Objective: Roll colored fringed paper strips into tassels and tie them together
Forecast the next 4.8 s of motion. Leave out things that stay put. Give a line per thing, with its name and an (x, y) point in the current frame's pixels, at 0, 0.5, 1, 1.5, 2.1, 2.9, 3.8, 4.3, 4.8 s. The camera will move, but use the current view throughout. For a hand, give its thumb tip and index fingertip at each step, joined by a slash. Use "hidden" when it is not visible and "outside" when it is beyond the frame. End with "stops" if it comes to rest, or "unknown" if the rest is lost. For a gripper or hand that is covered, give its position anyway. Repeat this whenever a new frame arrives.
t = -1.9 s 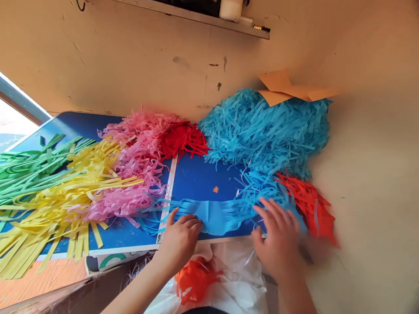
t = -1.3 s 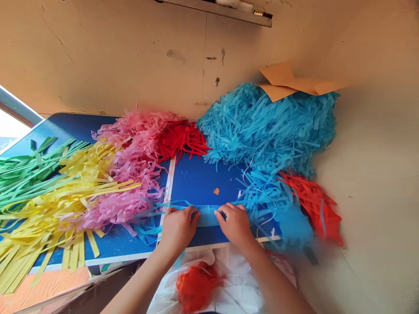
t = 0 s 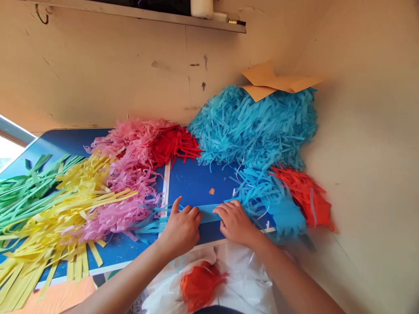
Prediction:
blue fringed paper strip: (208, 214) (207, 209) (207, 209) (208, 207) (204, 207) stops
left hand: (196, 226)/(202, 219) (196, 214)/(197, 215) (196, 203)/(192, 213) (192, 206)/(197, 206) (197, 210)/(199, 211) (193, 206)/(191, 213) (203, 208)/(203, 210) (197, 206)/(199, 209) (194, 204)/(194, 208)
right hand: (224, 222)/(213, 215) (220, 211)/(218, 213) (218, 206)/(221, 211) (222, 200)/(222, 199) (211, 208)/(211, 210) (219, 205)/(221, 207) (209, 203)/(211, 208) (217, 203)/(217, 207) (215, 201)/(218, 204)

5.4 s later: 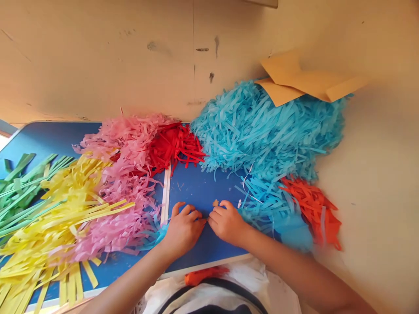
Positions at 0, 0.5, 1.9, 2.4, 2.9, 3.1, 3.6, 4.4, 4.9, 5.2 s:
blue fringed paper strip: (207, 220) (219, 250) (199, 252) (202, 258) (197, 255) (195, 251) (193, 228) (192, 225) (170, 255) (176, 263)
white string: hidden hidden (233, 248) hidden hidden hidden hidden hidden (203, 225) (211, 220)
left hand: (203, 221)/(207, 224) (205, 261)/(216, 255) (208, 215)/(210, 219) (212, 222)/(217, 223) (217, 236)/(217, 228) (217, 236)/(215, 236) (210, 236)/(217, 240) (207, 235)/(214, 240) (173, 235)/(165, 239) (187, 230)/(186, 226)
right hand: (210, 219)/(212, 223) (216, 253)/(212, 261) (219, 205)/(216, 205) (220, 219)/(218, 219) (218, 232)/(220, 233) (220, 232)/(220, 236) (218, 234)/(216, 237) (217, 234)/(215, 237) (206, 234)/(207, 230) (210, 224)/(208, 230)

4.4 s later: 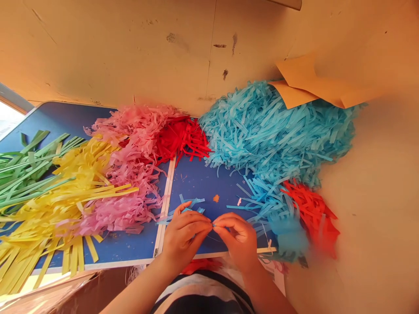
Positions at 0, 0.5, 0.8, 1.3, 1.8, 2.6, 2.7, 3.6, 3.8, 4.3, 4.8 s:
blue fringed paper strip: (193, 214) (170, 239) (175, 247) (185, 247) (187, 253) (192, 260) (193, 260) (198, 258) (200, 257) (202, 245) (188, 277)
white string: hidden (202, 217) (211, 212) (210, 222) (209, 229) (214, 228) (216, 227) (212, 229) (213, 225) (215, 226) hidden
left hand: (207, 224)/(213, 229) (174, 220)/(166, 223) (188, 217)/(186, 214) (198, 220)/(194, 217) (201, 225)/(197, 221) (207, 233)/(200, 230) (208, 234)/(201, 231) (208, 231)/(203, 228) (209, 231)/(201, 227) (207, 241)/(209, 229) (204, 232)/(207, 231)
right hand: (216, 226)/(215, 228) (205, 225)/(206, 222) (210, 216)/(207, 222) (215, 228)/(217, 234) (215, 233)/(216, 239) (217, 229)/(219, 236) (220, 227)/(221, 233) (215, 228)/(214, 234) (216, 226)/(216, 232) (232, 220)/(227, 229) unknown

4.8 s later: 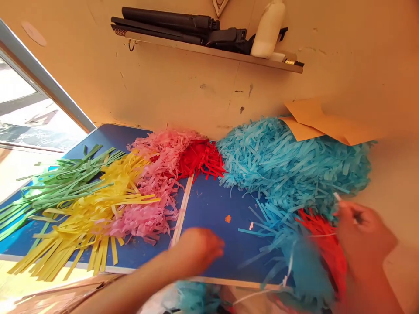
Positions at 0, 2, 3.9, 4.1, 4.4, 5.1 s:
red fringed paper strip: hidden (196, 143) (207, 211) (217, 219) (216, 226) (216, 221)
left hand: (218, 249)/(220, 249) (191, 146)/(192, 136) (187, 226)/(202, 211) (199, 230)/(212, 218) (207, 238)/(217, 227) (201, 232)/(208, 216)

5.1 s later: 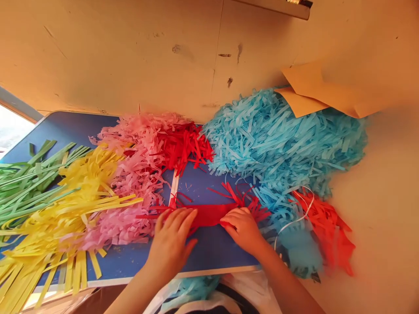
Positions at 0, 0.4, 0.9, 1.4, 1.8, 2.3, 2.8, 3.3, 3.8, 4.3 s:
red fringed paper strip: (208, 215) (214, 215) (213, 216) (213, 216) (216, 215) (215, 213) (215, 210) (213, 211) (220, 210) (215, 208)
left hand: (192, 231)/(198, 213) (204, 215)/(204, 219) (204, 209)/(199, 216) (204, 210)/(197, 216) (205, 225)/(209, 221) (201, 218)/(206, 215) (203, 212)/(202, 215) (203, 209)/(196, 215) (204, 213)/(211, 213) (208, 211)/(208, 212)
right hand: (223, 221)/(220, 223) (226, 213)/(227, 219) (225, 212)/(229, 220) (225, 211)/(229, 219) (229, 211)/(227, 215) (234, 217)/(226, 216) (228, 214)/(228, 216) (228, 209)/(232, 216) (232, 206)/(230, 206) (219, 210)/(221, 212)

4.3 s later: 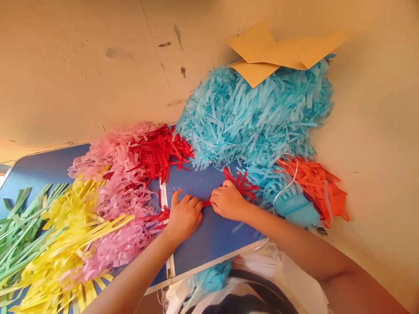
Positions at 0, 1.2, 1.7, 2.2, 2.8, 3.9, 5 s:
red fringed paper strip: (206, 203) (206, 206) (206, 204) (206, 203) (208, 204) (206, 206) (206, 266)
left hand: (200, 208)/(201, 209) (194, 207)/(191, 211) (202, 210)/(205, 208) (200, 207)/(203, 206) (198, 207)/(197, 209) (201, 210)/(208, 211) (205, 236)/(212, 234)
right hand: (211, 203)/(214, 204) (222, 198)/(224, 199) (211, 203)/(215, 206) (211, 201)/(214, 204) (220, 199)/(222, 201) (209, 205)/(210, 208) (210, 233)/(213, 227)

